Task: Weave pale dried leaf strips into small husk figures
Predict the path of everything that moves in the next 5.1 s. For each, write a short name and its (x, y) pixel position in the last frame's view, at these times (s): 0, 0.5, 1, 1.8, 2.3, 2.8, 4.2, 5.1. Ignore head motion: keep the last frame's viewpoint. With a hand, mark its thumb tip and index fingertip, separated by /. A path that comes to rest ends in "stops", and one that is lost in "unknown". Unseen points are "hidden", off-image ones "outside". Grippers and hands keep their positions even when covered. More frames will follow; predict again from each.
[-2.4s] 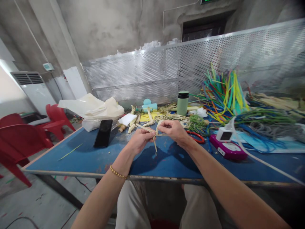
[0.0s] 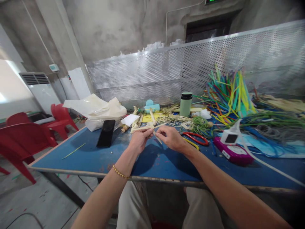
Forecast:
pale woven leaf strip piece: (154, 130) (153, 129) (156, 130) (156, 130) (155, 129) (157, 131) (158, 135) (161, 138)
left hand: (156, 130)/(153, 131) (155, 129)/(152, 129) (158, 132)/(156, 129) (158, 132)/(156, 131) (156, 130)/(155, 131) (159, 131)/(158, 133) (164, 138)/(160, 139) (163, 139)/(161, 141)
right hand: (157, 133)/(160, 139) (158, 135)/(160, 140) (159, 129)/(157, 130) (159, 130)/(159, 132) (157, 130)/(157, 133) (157, 128)/(159, 132) (159, 128)/(159, 132) (159, 132)/(160, 134)

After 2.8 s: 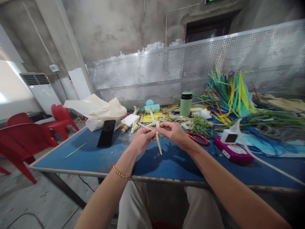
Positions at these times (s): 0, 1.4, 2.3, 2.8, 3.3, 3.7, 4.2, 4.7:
pale woven leaf strip piece: (157, 130) (158, 135) (161, 138) (161, 138) (160, 136) (158, 138) (159, 136) (158, 136)
left hand: (159, 131)/(158, 132) (164, 138)/(160, 139) (163, 139)/(162, 141) (164, 139)/(161, 140) (164, 139)/(161, 140) (166, 144)/(162, 145) (162, 136)/(161, 136) (162, 135)/(160, 138)
right hand: (157, 128)/(159, 131) (159, 127)/(159, 132) (159, 132)/(160, 134) (160, 128)/(160, 134) (159, 132)/(161, 135) (158, 135)/(159, 137) (160, 126)/(162, 134) (160, 132)/(161, 135)

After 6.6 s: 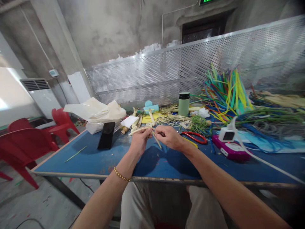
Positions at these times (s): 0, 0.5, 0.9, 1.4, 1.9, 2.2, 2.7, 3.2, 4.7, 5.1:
left hand: (154, 129)/(152, 133) (153, 128)/(151, 133) (152, 127)/(150, 133) (155, 130)/(155, 129) (157, 132)/(154, 131) (157, 132)/(154, 133) (157, 133)/(154, 132) (156, 134)/(155, 132) (160, 134)/(159, 132) (161, 135)/(159, 134)
right hand: (156, 135)/(159, 139) (156, 136)/(160, 140) (155, 136)/(159, 141) (157, 129)/(158, 133) (157, 129)/(159, 133) (158, 128)/(159, 133) (159, 129)/(161, 133) (160, 127)/(160, 133) (158, 127)/(161, 130) (157, 128)/(160, 131)

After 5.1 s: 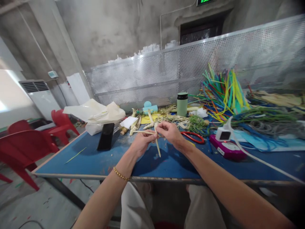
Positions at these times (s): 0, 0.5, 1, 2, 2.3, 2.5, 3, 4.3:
left hand: (160, 136)/(158, 134) (152, 129)/(150, 129) (155, 131)/(153, 132) (154, 131)/(153, 131) (156, 133)/(156, 133) (157, 132)/(157, 134) (156, 131)/(156, 134) (156, 132)/(156, 137)
right hand: (156, 128)/(158, 131) (154, 133)/(155, 138) (157, 132)/(158, 138) (156, 129)/(160, 138) (156, 127)/(160, 131) (156, 128)/(160, 131) (156, 127)/(159, 131) (154, 129)/(159, 134)

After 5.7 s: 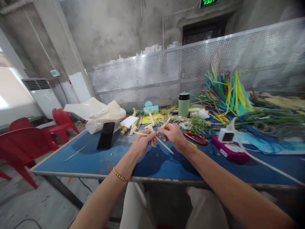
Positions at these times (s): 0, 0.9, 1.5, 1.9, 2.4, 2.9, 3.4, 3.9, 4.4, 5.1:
left hand: (157, 133)/(157, 137) (158, 134)/(159, 134) (154, 132)/(154, 133) (155, 133)/(153, 136) (156, 131)/(155, 132) (153, 131)/(153, 134) (157, 132)/(156, 135) (154, 129)/(153, 135) (154, 130)/(151, 136) (160, 135)/(158, 140)
right hand: (156, 128)/(161, 134) (158, 124)/(164, 130) (161, 122)/(162, 131) (156, 131)/(153, 133) (158, 127)/(157, 130) (157, 128)/(157, 131) (156, 134)/(158, 138) (155, 137)/(157, 141) (153, 139)/(158, 144) (158, 126)/(162, 134)

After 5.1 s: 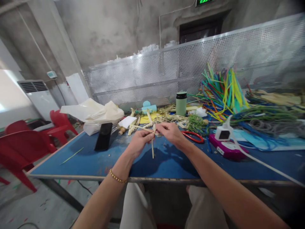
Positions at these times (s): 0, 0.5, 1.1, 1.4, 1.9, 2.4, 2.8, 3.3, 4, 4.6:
pale woven leaf strip piece: (153, 132) (154, 132) (154, 133) (155, 138) (153, 135) (154, 137) (152, 137) (150, 131) stops
left hand: (157, 135)/(156, 139) (158, 134)/(156, 139) (159, 136)/(156, 140) (162, 141)/(158, 144) (162, 140)/(158, 141) (160, 140)/(157, 142) (162, 142)/(158, 144) (153, 131)/(153, 132) (153, 131)/(151, 135) (153, 130)/(151, 134)
right hand: (155, 125)/(160, 134) (153, 128)/(161, 134) (154, 128)/(158, 135) (154, 126)/(157, 131) (153, 133)/(154, 134) (151, 131)/(153, 134) (151, 131)/(153, 134) (157, 124)/(159, 131) (153, 132)/(156, 136) (153, 132)/(156, 135)

